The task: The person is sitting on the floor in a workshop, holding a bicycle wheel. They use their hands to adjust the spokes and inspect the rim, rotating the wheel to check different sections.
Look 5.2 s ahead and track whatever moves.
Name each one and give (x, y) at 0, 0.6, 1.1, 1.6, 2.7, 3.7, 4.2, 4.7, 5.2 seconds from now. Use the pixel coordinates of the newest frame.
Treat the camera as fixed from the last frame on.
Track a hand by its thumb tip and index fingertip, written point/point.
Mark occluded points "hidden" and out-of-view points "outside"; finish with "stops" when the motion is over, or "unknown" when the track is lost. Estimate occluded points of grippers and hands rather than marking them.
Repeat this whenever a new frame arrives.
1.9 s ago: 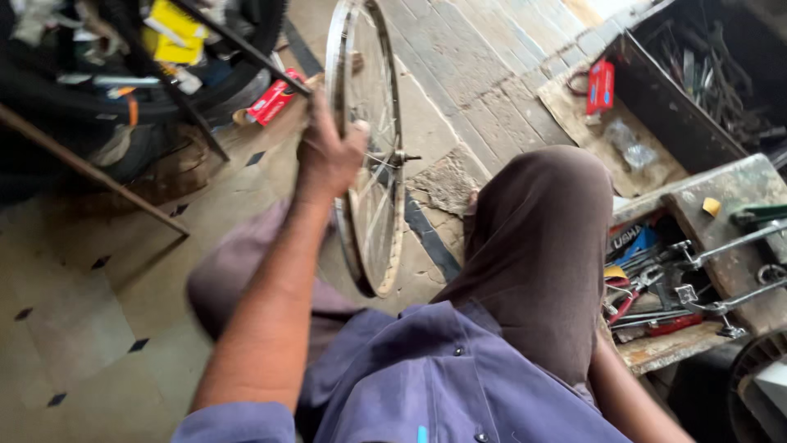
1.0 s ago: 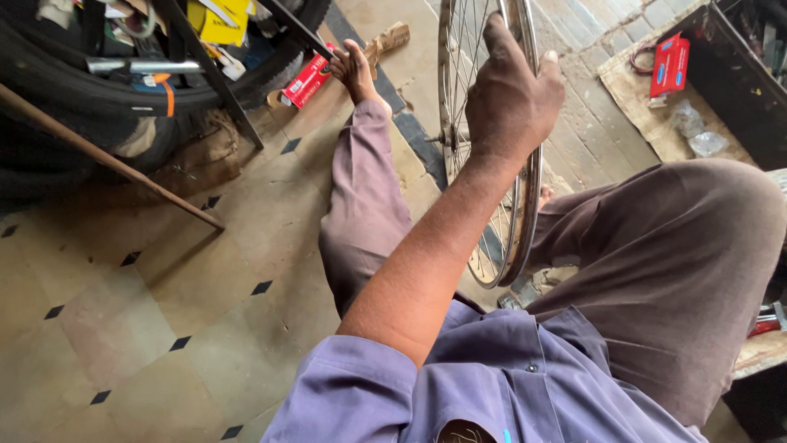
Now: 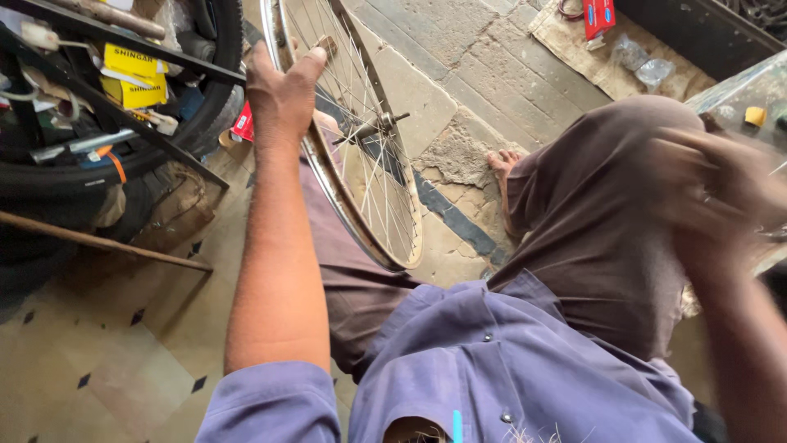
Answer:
spoked metal bicycle wheel: (352, 129) (354, 117) (372, 103) (374, 116) hidden hidden hidden (349, 134) (350, 126)
left hand: (315, 52)/(292, 50) (316, 67)/(302, 57) (347, 17)/(327, 22) (354, 13)/(318, 15) unknown
right hand: (680, 160)/(674, 137) (411, 175)/(401, 147) (412, 165)/(420, 179) (430, 153)/(434, 159) (432, 154)/(437, 179) (442, 140)/(431, 166) (443, 178)/(441, 168) (511, 49)/(453, 57) (399, 117)/(392, 114)

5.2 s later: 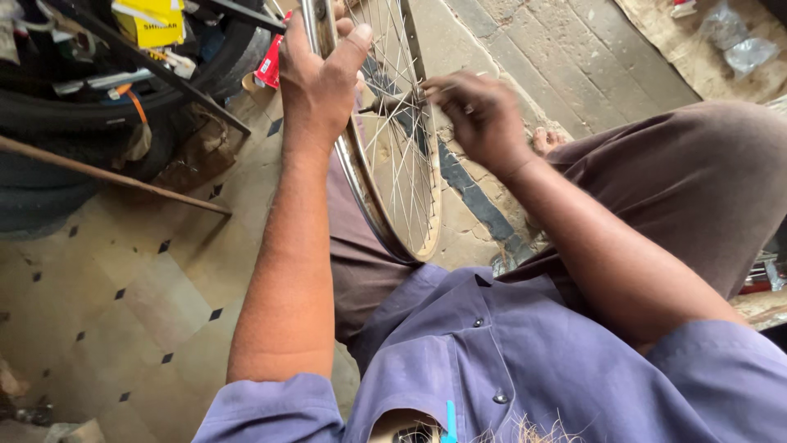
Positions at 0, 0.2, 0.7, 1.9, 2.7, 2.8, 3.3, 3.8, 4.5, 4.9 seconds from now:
spoked metal bicycle wheel: (381, 108) (395, 111) (413, 116) (389, 100) (397, 98) (397, 99) (399, 98) (396, 111) (404, 140) (390, 155)
left hand: (363, 35)/(342, 18) (383, 56)/(356, 26) (413, 95)/(385, 61) (351, 42)/(337, 24) (381, 35)/(361, 18) (382, 34)/(362, 17) (371, 15)/(351, 5) (377, 27)/(356, 19) (399, 82)/(365, 69) (397, 103)/(350, 82)
right hand: (437, 103)/(429, 97) (461, 36)/(458, 47) (452, 26)/(448, 35) (526, 61)/(527, 59) (477, 83)/(478, 91) (497, 74)/(501, 71) (471, 116)/(480, 77) (455, 131)/(463, 89) (440, 142)/(454, 97) (430, 159)/(431, 115)

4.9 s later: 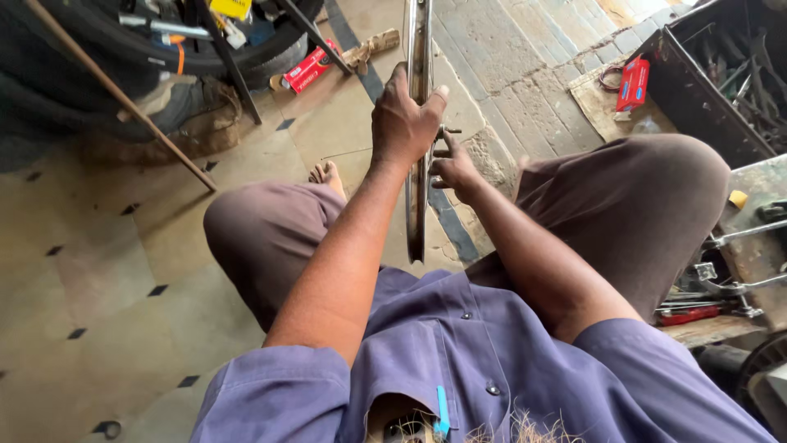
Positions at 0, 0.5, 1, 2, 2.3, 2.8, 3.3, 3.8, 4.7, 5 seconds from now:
spoked metal bicycle wheel: (419, 135) (444, 134) (460, 123) (446, 112) (451, 112) (452, 108) (449, 105) (449, 104) (476, 94) (484, 85)
left hand: (441, 93)/(405, 70) (377, 139)/(387, 174) (319, 184)/(327, 191) (381, 104)/(378, 105) (373, 116)/(368, 108) (329, 163)/(353, 149) (368, 144)/(363, 139) (387, 133)/(383, 130) (395, 112)/(397, 111) (395, 115)/(397, 117)
right hand: (435, 167)/(443, 134) (472, 35)/(485, 14) (435, 62)/outside (368, 154)/(372, 110) (375, 149)/(381, 107) (386, 146)/(390, 109) (401, 141)/(400, 107) (423, 110)/(436, 61) (442, 99)/(444, 63) (439, 102)/(436, 70)

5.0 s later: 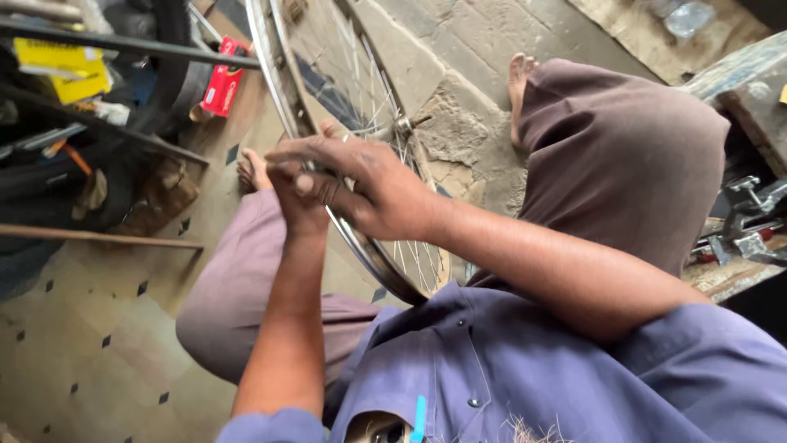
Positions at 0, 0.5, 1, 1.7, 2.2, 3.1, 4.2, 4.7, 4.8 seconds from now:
spoked metal bicycle wheel: (354, 138) (365, 148) (365, 136) (382, 141) (381, 143) (378, 145) (380, 151) (380, 145) (382, 142)
left hand: (308, 156)/(312, 155) (311, 154)/(311, 152) (308, 153)/(307, 154) (332, 191)/(326, 167) (348, 137)/(352, 117) (319, 134)/(314, 115) (325, 101)/(308, 77) (332, 85)/(326, 87) (310, 93)/(310, 92)
right hand: (307, 192)/(283, 156) (319, 175)/(301, 155) (310, 185)/(289, 166) (309, 255)/(334, 148) (317, 261)/(324, 162) (318, 256)/(329, 155) (323, 258)/(323, 155) (323, 254)/(326, 155) (323, 253)/(328, 152)

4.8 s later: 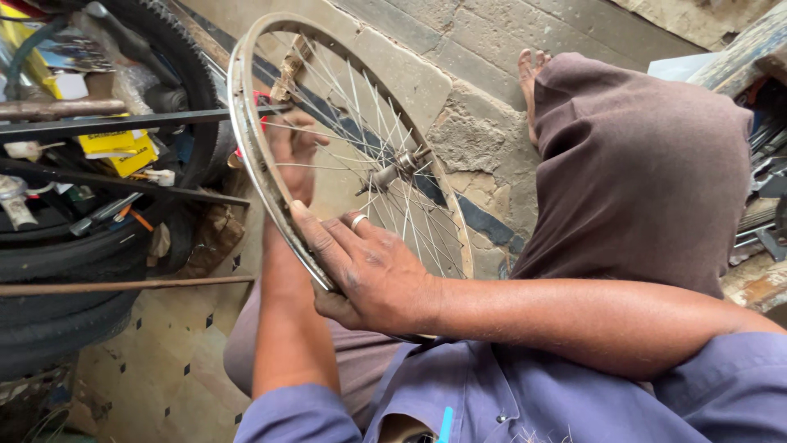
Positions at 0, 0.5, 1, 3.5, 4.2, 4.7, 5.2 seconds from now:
spoked metal bicycle wheel: (357, 176) (336, 190) (320, 192) hidden hidden (272, 198) (270, 192)
left hand: (300, 131)/(302, 129) (270, 176)/(282, 164) (319, 175)/(337, 167) unknown
right hand: (324, 295)/(302, 201) (323, 309)/(280, 230) (318, 292)/(278, 204) (455, 225)/(459, 223) (466, 212)/(475, 198) (367, 221)/(383, 213) (340, 222)/(356, 220)

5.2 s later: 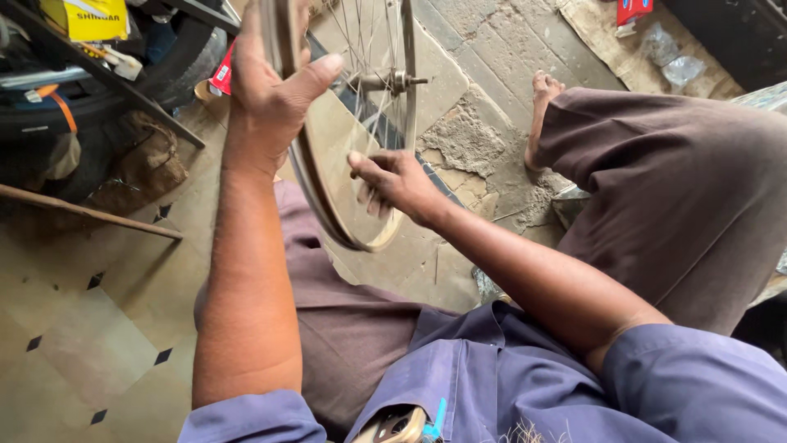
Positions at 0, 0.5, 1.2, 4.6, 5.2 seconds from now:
spoked metal bicycle wheel: (350, 89) (351, 90) (347, 94) (306, 148) hidden
left hand: (332, 67)/outside (310, 30)/outside (328, 57)/(307, 6) (322, 56)/(322, 43) unknown
right hand: (363, 166)/(366, 176) (375, 166)/(386, 179) (372, 165)/(378, 182) (390, 95)/(382, 90) (407, 129)/(407, 128)

